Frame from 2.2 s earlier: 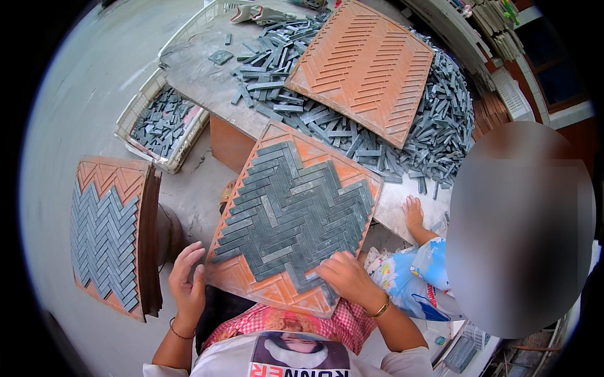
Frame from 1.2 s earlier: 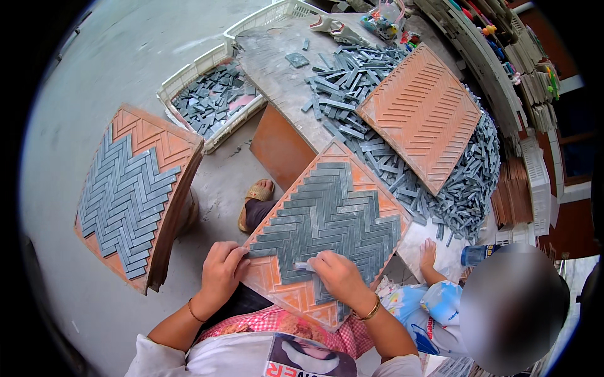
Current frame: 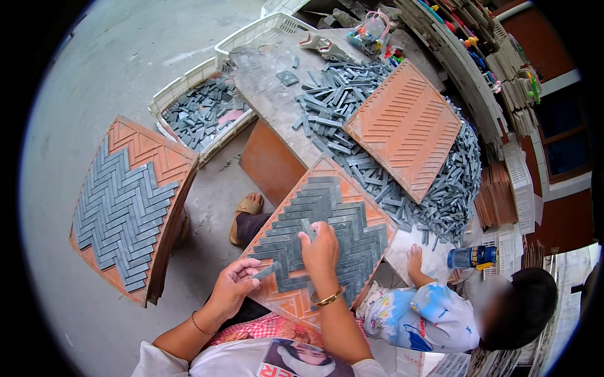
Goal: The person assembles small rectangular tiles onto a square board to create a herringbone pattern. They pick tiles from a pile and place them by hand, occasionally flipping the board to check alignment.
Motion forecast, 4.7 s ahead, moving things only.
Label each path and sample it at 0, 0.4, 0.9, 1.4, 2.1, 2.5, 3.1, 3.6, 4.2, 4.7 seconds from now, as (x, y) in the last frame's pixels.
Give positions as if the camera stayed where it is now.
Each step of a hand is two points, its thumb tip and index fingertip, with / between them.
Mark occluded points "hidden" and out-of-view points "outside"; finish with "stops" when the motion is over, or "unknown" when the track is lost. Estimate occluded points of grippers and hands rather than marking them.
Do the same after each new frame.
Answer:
gray rectangular tile: (266, 271) (263, 260) (266, 258) hidden hidden hidden hidden hidden hidden hidden
gray rectangular tile: (308, 229) (309, 231) (273, 265) hidden hidden hidden hidden hidden hidden hidden
gray rectangular tile: hidden hidden hidden (359, 213) (382, 195) (354, 202) hidden hidden hidden hidden
small bunch of gray tiles: hidden hidden hidden hidden hidden hidden (341, 223) (333, 219) (285, 269) (272, 263)
left hand: (259, 282)/(259, 264) (265, 273)/(268, 265) (265, 248)/(279, 246) (177, 95)/(191, 115) (276, 232)/(282, 224) (270, 256)/(276, 251) (258, 252)/(265, 250) (273, 258)/(279, 255) (290, 249)/(299, 261) (291, 263)/(286, 268)
right hand: (303, 234)/(315, 227) (305, 235)/(315, 227) (269, 275)/(279, 248) (353, 209)/(352, 206) (385, 193)/(382, 184) (350, 212)/(350, 204) (340, 228)/(343, 217) (343, 224)/(342, 216) (332, 202)/(331, 192) (318, 195)/(316, 184)

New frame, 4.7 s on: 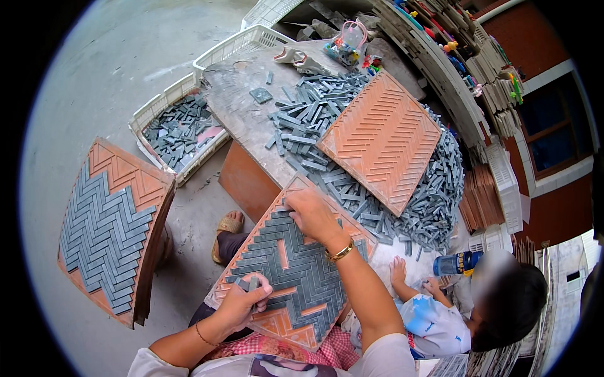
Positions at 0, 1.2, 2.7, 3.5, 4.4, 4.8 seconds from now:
small bunch of gray tiles: (249, 285) (229, 321) (236, 316) (247, 313) stops
gray rectangular tile: hidden (285, 303) (264, 314) (262, 314) (279, 318) (290, 308)
left hand: (268, 284)/(264, 289) (236, 311)/(243, 300) (242, 308)/(253, 297) (248, 318)/(253, 297) (254, 324)/(249, 308) (256, 324)/(250, 308)
right hand: (294, 213)/(290, 203) (273, 302)/(273, 296) (267, 324)/(266, 319) (265, 327)/(265, 316) (284, 321)/(278, 317) (295, 316)/(294, 307)

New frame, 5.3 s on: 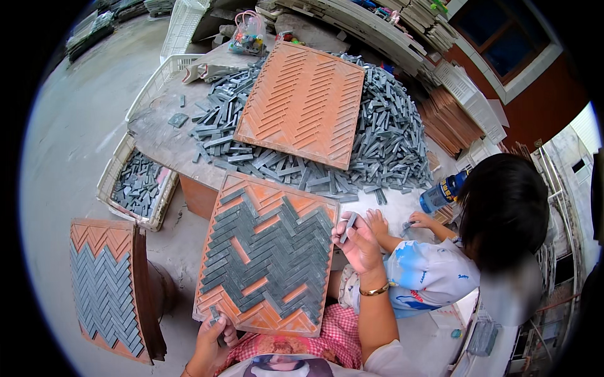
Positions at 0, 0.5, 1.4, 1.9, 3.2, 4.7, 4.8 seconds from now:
small bunch of gray tiles: (214, 317) (223, 331) (231, 336) (229, 332) hidden hidden hidden
gray rectangular tile: (348, 227) (334, 262) (291, 308) (305, 292) hidden hidden hidden
gray rectangular tile: hidden hidden hidden hidden (334, 188) (265, 225) (263, 224)
left hand: (223, 319)/(223, 323) (210, 311)/(228, 329) (246, 335)/(251, 333) (244, 333)/(249, 332) (135, 267)/(139, 259) (166, 266)/(169, 265) (165, 267)/(169, 266)
right hand: (348, 229)/(343, 217) (327, 268)/(324, 259) (294, 314)/(291, 298) (307, 302)/(303, 290) (335, 190)/(340, 188) (279, 226)/(274, 220) (278, 225)/(273, 220)

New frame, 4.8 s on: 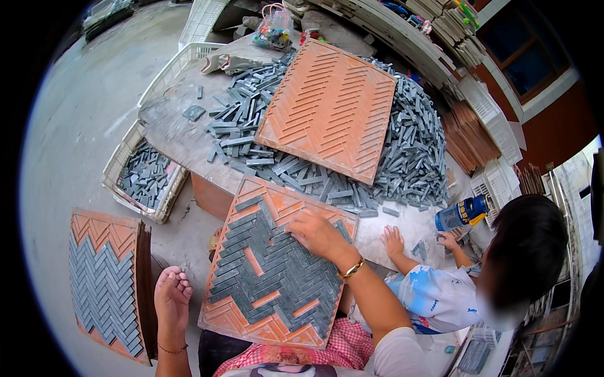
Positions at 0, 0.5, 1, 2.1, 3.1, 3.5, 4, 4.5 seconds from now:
gray rectangular tile: hidden hidden (349, 189) (274, 252) (270, 258) (256, 258) stops
gray rectangular tile: hidden hidden hidden hidden hidden hidden (340, 199) (260, 301)
left hand: (173, 272)/(177, 270) (169, 273)/(173, 271) (165, 272)/(169, 270) (171, 277)/(175, 275) (173, 282)/(177, 280) (171, 281)/(175, 279) (175, 282)/(180, 280) (176, 284)/(181, 282)
right hand: (295, 236)/(290, 231) (315, 214)/(314, 208) (349, 198)/(348, 190) (281, 262)/(279, 257) (276, 257)/(276, 250) (356, 207)/(354, 202) (342, 204)/(344, 197) (271, 301)/(266, 297)

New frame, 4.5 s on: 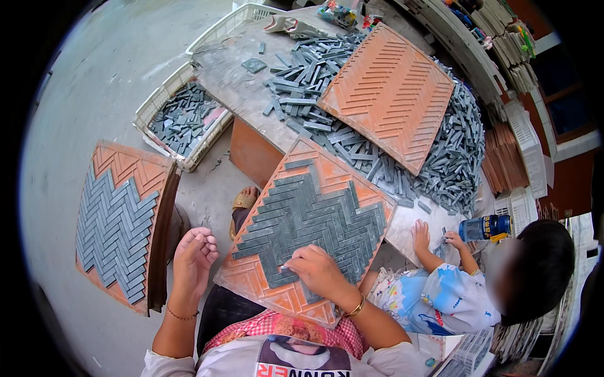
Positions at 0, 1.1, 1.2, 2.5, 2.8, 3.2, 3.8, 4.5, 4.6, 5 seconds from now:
gray rectangular tile: hidden (401, 203) (400, 203) (323, 283) (321, 283) (324, 282) stops
left hand: (201, 233)/(207, 232) (293, 294)/(293, 256) (291, 296)/(291, 256) (260, 282)/(257, 244) (258, 281)/(259, 246) (255, 281)/(259, 249) (246, 277)/(250, 250) (240, 273)/(243, 249) stops
right hand: (295, 269)/(292, 264) (406, 210)/(408, 203) (404, 210)/(406, 203) (337, 285)/(335, 277) (337, 282)/(336, 276) (340, 282)/(338, 277) (344, 280)/(341, 277) (334, 280)/(338, 275) stops

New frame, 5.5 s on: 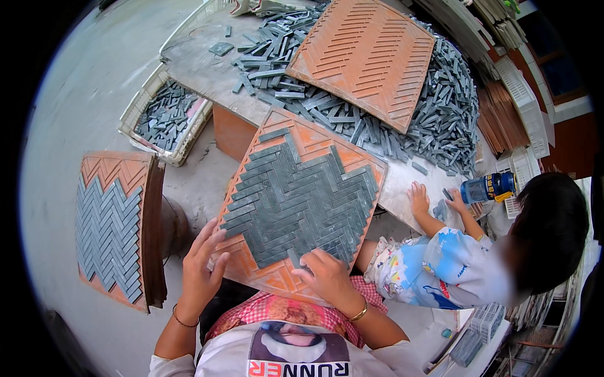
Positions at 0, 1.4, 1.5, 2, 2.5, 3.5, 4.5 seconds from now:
gray rectangular tile: (295, 261) (324, 258) (325, 261) (282, 270) (275, 272) (278, 262) hidden
left hand: (224, 256)/(223, 234) (228, 258)/(226, 240) (220, 254)/(217, 236) (270, 277)/(273, 266) (270, 270)/(273, 272) (282, 271)/(277, 269) (229, 246)/(230, 232)
right hand: (299, 271)/(309, 263) (328, 262)/(321, 257) (326, 265)/(321, 259) (283, 279)/(290, 269) (282, 285)/(285, 270) (281, 278)/(288, 268) (425, 158)/(426, 155)

